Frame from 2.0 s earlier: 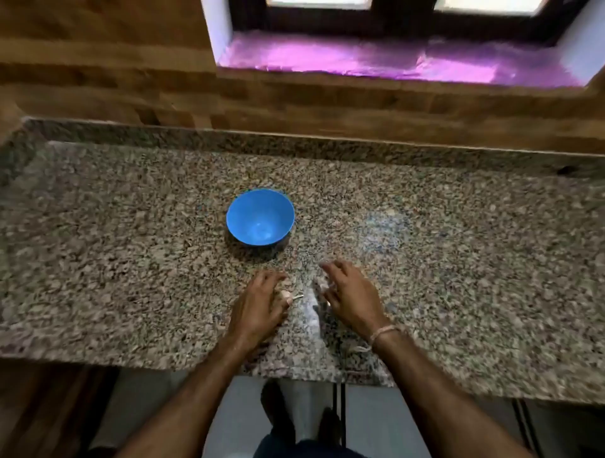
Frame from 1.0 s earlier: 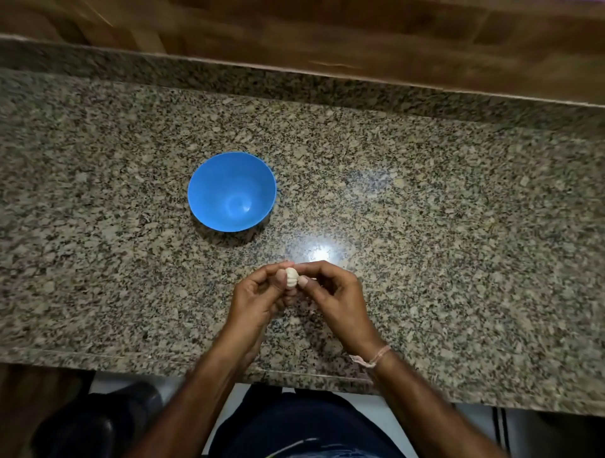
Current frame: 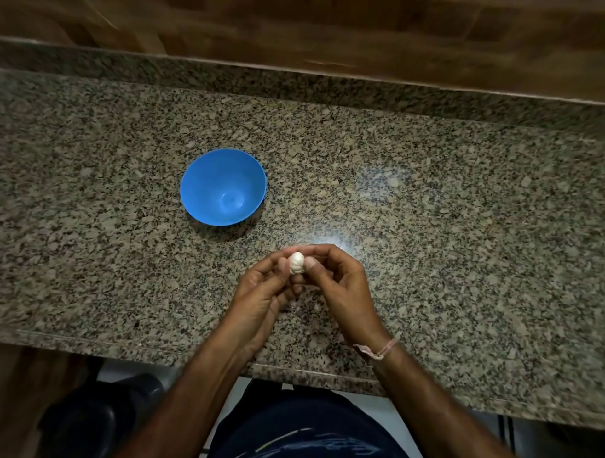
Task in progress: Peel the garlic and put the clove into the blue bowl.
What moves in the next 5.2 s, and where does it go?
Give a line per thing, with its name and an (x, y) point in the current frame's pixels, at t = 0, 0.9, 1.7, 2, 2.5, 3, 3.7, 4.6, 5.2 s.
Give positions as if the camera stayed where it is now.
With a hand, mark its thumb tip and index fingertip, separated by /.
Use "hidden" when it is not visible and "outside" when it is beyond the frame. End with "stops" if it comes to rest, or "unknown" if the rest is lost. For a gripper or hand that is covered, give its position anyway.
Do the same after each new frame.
small white garlic bulb with stem: (297, 263) (293, 274) (278, 286) (264, 284) (250, 288) (241, 279) (256, 274) (264, 272) (262, 275)
left hand: (288, 259)/(299, 250) (288, 271)/(290, 268) (273, 281)/(278, 269) (257, 278)/(264, 268) (241, 286)/(250, 275) (232, 279)/(241, 268) (256, 274)/(261, 264) (263, 273)/(270, 265) (266, 275)/(272, 262)
right hand: (307, 261)/(303, 251) (297, 275)/(295, 259) (275, 283)/(273, 270) (260, 285)/(260, 272) (241, 291)/(244, 277) (235, 282)/(240, 278) (256, 278)/(261, 278) (266, 274)/(268, 275) (272, 271)/(274, 272)

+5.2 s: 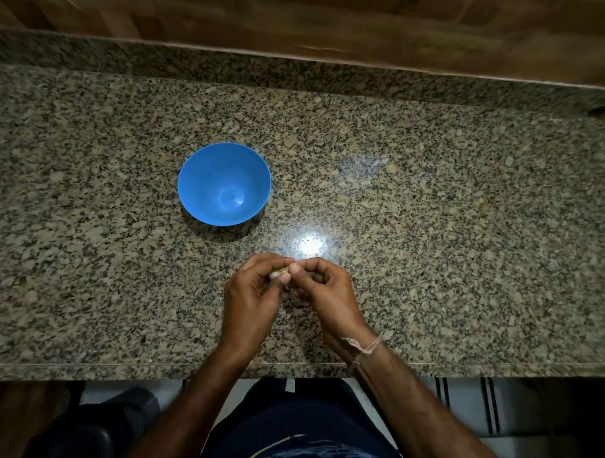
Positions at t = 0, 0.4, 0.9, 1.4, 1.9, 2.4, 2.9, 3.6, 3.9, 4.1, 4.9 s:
small white garlic bulb with stem: (280, 273) (282, 270) (252, 264) (265, 256) stops
single garlic clove: hidden hidden hidden (307, 293) (296, 296) (297, 298) (307, 310) (305, 306) (309, 303) (318, 302) (325, 304)
left hand: (286, 273)/(291, 259) (289, 270)/(294, 259) (260, 265)/(259, 251) (282, 273)/(274, 265) (295, 297)/(305, 301) (299, 303)/(304, 305) (280, 306)/(272, 296) (283, 306)/(280, 301) (306, 307)/(305, 304) (314, 306)/(315, 303) (324, 301)/(327, 304)
right hand: (292, 268)/(292, 269) (294, 277)/(292, 272) (286, 289)/(283, 273) (307, 292)/(305, 288) (293, 296)/(296, 292) (297, 301)/(293, 294) (309, 310)/(314, 309) (304, 306)/(312, 308) (312, 307)/(309, 304) (324, 305)/(321, 300) (330, 302)/(328, 301)

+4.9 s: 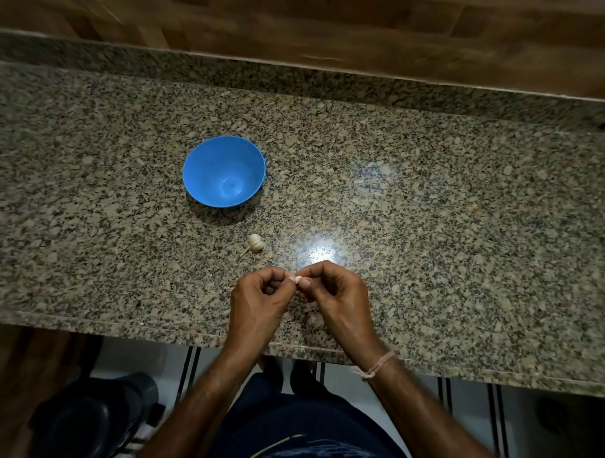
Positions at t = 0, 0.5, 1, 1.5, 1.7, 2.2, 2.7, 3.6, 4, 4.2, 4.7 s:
single garlic clove: (297, 280) (303, 275) (286, 289) (290, 292) (300, 287) (301, 285) (300, 285) (314, 271) (309, 278) stops
left hand: (296, 277)/(299, 280) (296, 275)/(300, 273) (286, 286)/(283, 285) (290, 290)/(290, 288) (295, 289)/(296, 286) (296, 286)/(296, 281) (293, 284)/(293, 281) (291, 284)/(291, 288) (298, 272)/(298, 275) (302, 277)/(305, 275) (293, 276)/(295, 288)
right hand: (301, 279)/(300, 277) (307, 278)/(306, 271) (310, 287)/(314, 292) (309, 286)/(311, 293) (305, 291)/(304, 289) (306, 284)/(303, 282) (302, 288)/(300, 282) (314, 276)/(312, 268) (313, 281)/(308, 274) stops

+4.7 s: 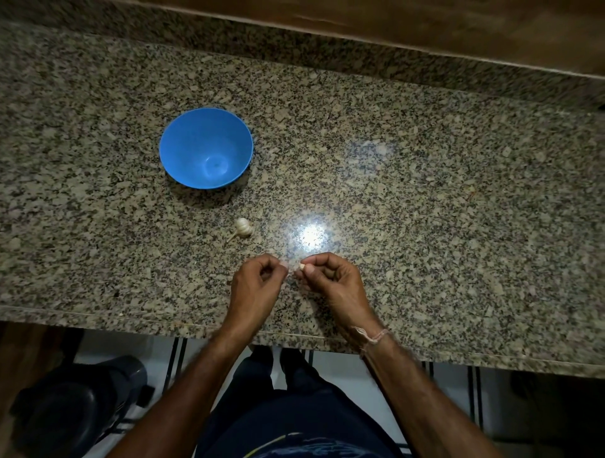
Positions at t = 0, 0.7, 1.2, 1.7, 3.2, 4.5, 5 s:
single garlic clove: (302, 267) (302, 269) (298, 272) (302, 278) hidden (282, 271) (294, 257)
left hand: (284, 263)/(286, 276) (297, 270)/(300, 269) (290, 271)/(290, 277) (281, 255)/(281, 267) (286, 264)/(287, 279) (280, 264)/(283, 275) (288, 252)/(291, 255)
right hand: (305, 270)/(303, 265) (307, 270)/(304, 259) (302, 277)/(297, 262) (301, 286)/(300, 275) (296, 261)/(296, 288) (285, 268)/(286, 266) (296, 262)/(297, 253)

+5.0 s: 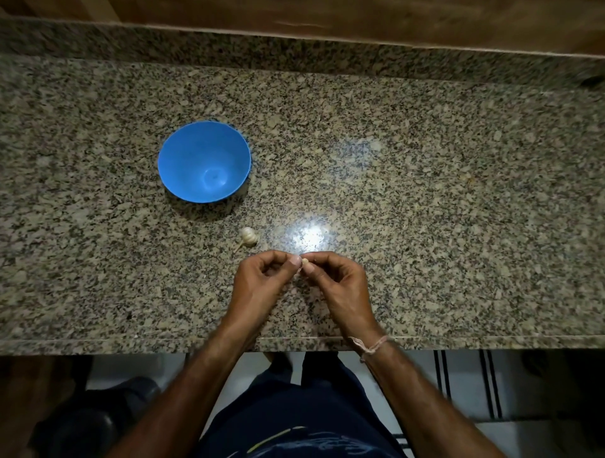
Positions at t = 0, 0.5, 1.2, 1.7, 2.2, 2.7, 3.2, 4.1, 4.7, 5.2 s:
single garlic clove: (303, 262) (311, 265) (321, 265) (311, 266) (309, 266) (310, 265) (308, 267) (309, 262) (311, 265) (301, 264)
left hand: (298, 257)/(301, 260) (307, 262)/(308, 263) (294, 269)/(296, 272) (303, 265)/(306, 266) (302, 268)/(305, 272) (302, 268)/(305, 271) (299, 266)/(305, 273) (305, 265)/(303, 257) (298, 265)/(295, 264) (294, 259)/(299, 267)
right hand: (306, 266)/(306, 257) (312, 267)/(313, 261) (322, 271)/(321, 259) (315, 269)/(314, 261) (314, 268)/(313, 261) (315, 271)/(314, 263) (312, 272)/(310, 265) (312, 271)/(312, 267) (316, 269)/(314, 263) (313, 272)/(309, 260)

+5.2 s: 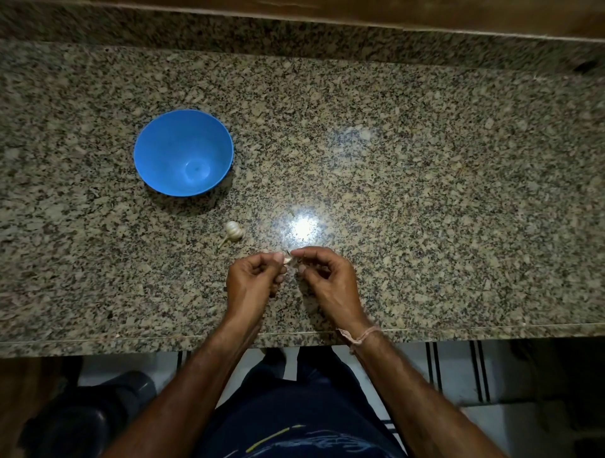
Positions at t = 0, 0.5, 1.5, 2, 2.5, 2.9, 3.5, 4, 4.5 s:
single garlic clove: (287, 259) (287, 261) (285, 260) (287, 260) (293, 256) (291, 258) (219, 267) (223, 265) (227, 263)
left hand: (280, 254)/(285, 262) (282, 256)/(286, 262) (279, 254)/(288, 259) (282, 250)/(288, 262) (274, 265)/(278, 259) (279, 252)/(283, 254) (230, 268)/(220, 255) (275, 277)/(268, 262) (277, 260)/(281, 257)
right hand: (300, 266)/(295, 254) (289, 264)/(293, 260) (310, 263)/(300, 260) (299, 260)/(297, 251) (297, 260)/(295, 253) (294, 261)/(297, 256) (324, 286)/(324, 259) (308, 266)/(302, 250) (329, 268)/(324, 243)

